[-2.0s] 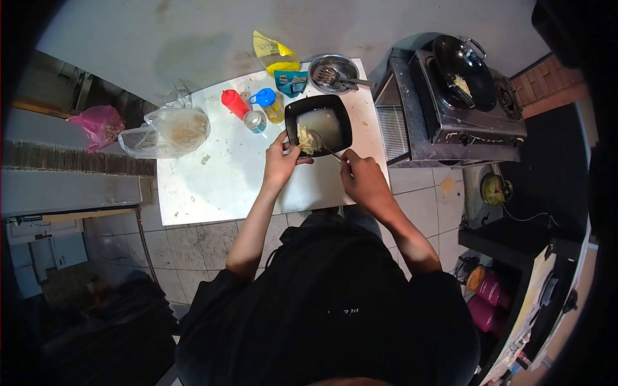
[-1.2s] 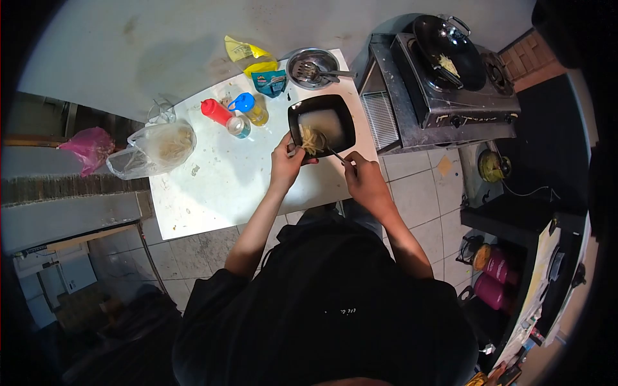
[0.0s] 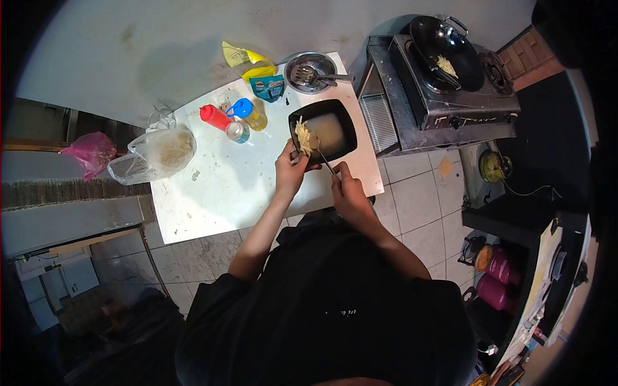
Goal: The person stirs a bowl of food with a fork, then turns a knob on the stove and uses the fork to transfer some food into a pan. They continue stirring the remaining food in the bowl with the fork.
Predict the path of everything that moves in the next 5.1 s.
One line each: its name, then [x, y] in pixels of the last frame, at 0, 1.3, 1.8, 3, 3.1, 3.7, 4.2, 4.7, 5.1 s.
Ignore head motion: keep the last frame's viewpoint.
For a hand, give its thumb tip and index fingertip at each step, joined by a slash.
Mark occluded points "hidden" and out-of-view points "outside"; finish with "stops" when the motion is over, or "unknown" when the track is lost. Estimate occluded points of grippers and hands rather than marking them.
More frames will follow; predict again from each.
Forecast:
black square bowl: [323, 131] [322, 130] [323, 130] [323, 132] [323, 132] [322, 134] [325, 137] [328, 139] [325, 146]
left hand: [307, 154]/[306, 138] [306, 150]/[306, 135] [307, 155]/[306, 137] [305, 153]/[305, 137] [305, 154]/[305, 137] [306, 156]/[305, 140] [308, 161]/[307, 141] [311, 161]/[309, 141] [312, 166]/[306, 150]
right hand: [334, 178]/[336, 173] [339, 172]/[337, 173] [342, 170]/[339, 172] [341, 184]/[342, 178] [343, 184]/[344, 178] [345, 186]/[346, 182] [344, 180]/[345, 179] [343, 175]/[342, 175] [333, 177]/[334, 174]

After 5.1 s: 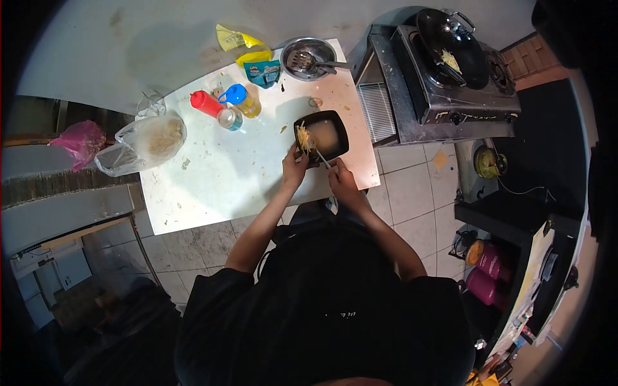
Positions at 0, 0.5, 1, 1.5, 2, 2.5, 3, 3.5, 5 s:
left hand: [307, 156]/[301, 140] [307, 160]/[299, 147] [300, 151]/[292, 136] [303, 150]/[298, 131] [306, 151]/[302, 137] [293, 151]/[291, 138] [297, 152]/[297, 140] [295, 148]/[292, 136] [296, 160]/[297, 148]

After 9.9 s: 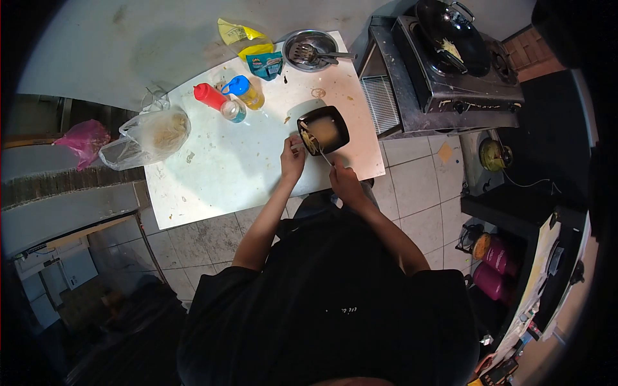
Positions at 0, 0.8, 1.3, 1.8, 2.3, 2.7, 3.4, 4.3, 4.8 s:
metal fork: [324, 156] [333, 147] [333, 154] [330, 154] [329, 152] [331, 151] [345, 145] [325, 157] [323, 158]
clump of pale yellow food strips: [309, 140] [312, 133] [314, 143] [312, 142] [311, 138] [312, 135] [326, 125] [310, 139] [310, 140]
left hand: [302, 149]/[297, 137] [302, 149]/[298, 137] [303, 151]/[300, 138] [309, 159]/[304, 142] [313, 156]/[304, 135] [299, 152]/[293, 135] [293, 131]/[291, 126] [305, 153]/[299, 138] [311, 158]/[301, 137]
right hand: [331, 169]/[335, 163] [346, 155]/[342, 156] [344, 161]/[343, 159] [342, 162]/[340, 163] [340, 159]/[339, 160] [342, 159]/[341, 159] [358, 157]/[355, 157] [334, 169]/[335, 165] [328, 174]/[331, 168]

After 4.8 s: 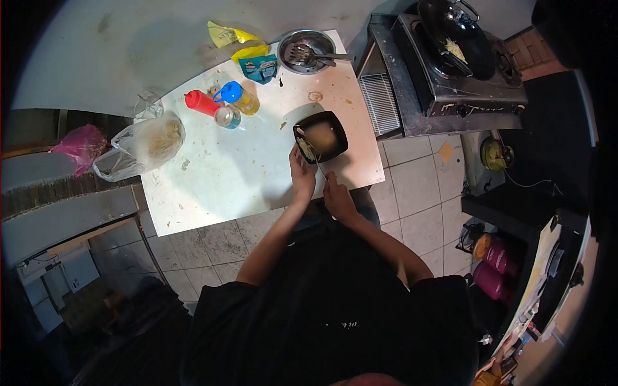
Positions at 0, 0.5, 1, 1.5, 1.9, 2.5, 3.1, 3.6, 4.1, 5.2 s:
metal fork: [321, 167] [320, 166] [321, 166] [324, 163] [327, 159] [382, 144] [522, 81] [485, 48] [503, 43] [332, 133]
clump of pale yellow food strips: [306, 149] [305, 149] [305, 148] [305, 145] [306, 141] [349, 115] [485, 52] [453, 48] stops
left hand: [308, 167]/[297, 145] [305, 164]/[296, 146] [301, 162]/[293, 146] [301, 163]/[294, 143] [302, 162]/[295, 139] [277, 133]/[272, 120] [345, 112]/[342, 104] [390, 125]/[387, 118] [379, 132]/[376, 125] [307, 153]/[298, 142]
right hand: [326, 184]/[328, 178] [327, 182]/[330, 173] [328, 181]/[330, 173] [333, 173]/[334, 170] [338, 167]/[336, 166] [402, 162]/[396, 162] [534, 97]/[528, 97] [495, 63]/[492, 55] [514, 62]/[512, 54] [355, 146]/[346, 134]

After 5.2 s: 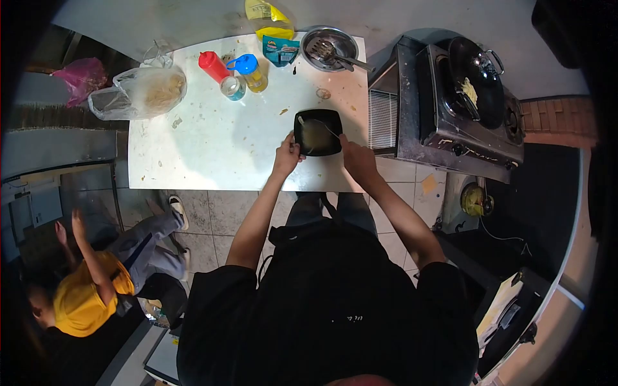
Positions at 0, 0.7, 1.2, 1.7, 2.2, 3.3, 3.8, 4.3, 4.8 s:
metal fork: [331, 132] [339, 133] [338, 147] [326, 157] [321, 151] [326, 143] [322, 154] [336, 132] [330, 149]
left hand: [300, 144]/[294, 131] [301, 149]/[295, 134] [306, 154]/[295, 138] [308, 156]/[294, 140] [305, 156]/[294, 141] [302, 145]/[301, 142] [296, 149]/[290, 139] [301, 152]/[291, 137] [301, 150]/[292, 137]
right hand: [349, 151]/[344, 137] [353, 156]/[351, 144] [349, 159]/[349, 153] [336, 165]/[336, 164] [329, 163]/[329, 158] [337, 159]/[338, 154] [330, 166]/[330, 157] [353, 153]/[348, 137] [342, 160]/[343, 156]

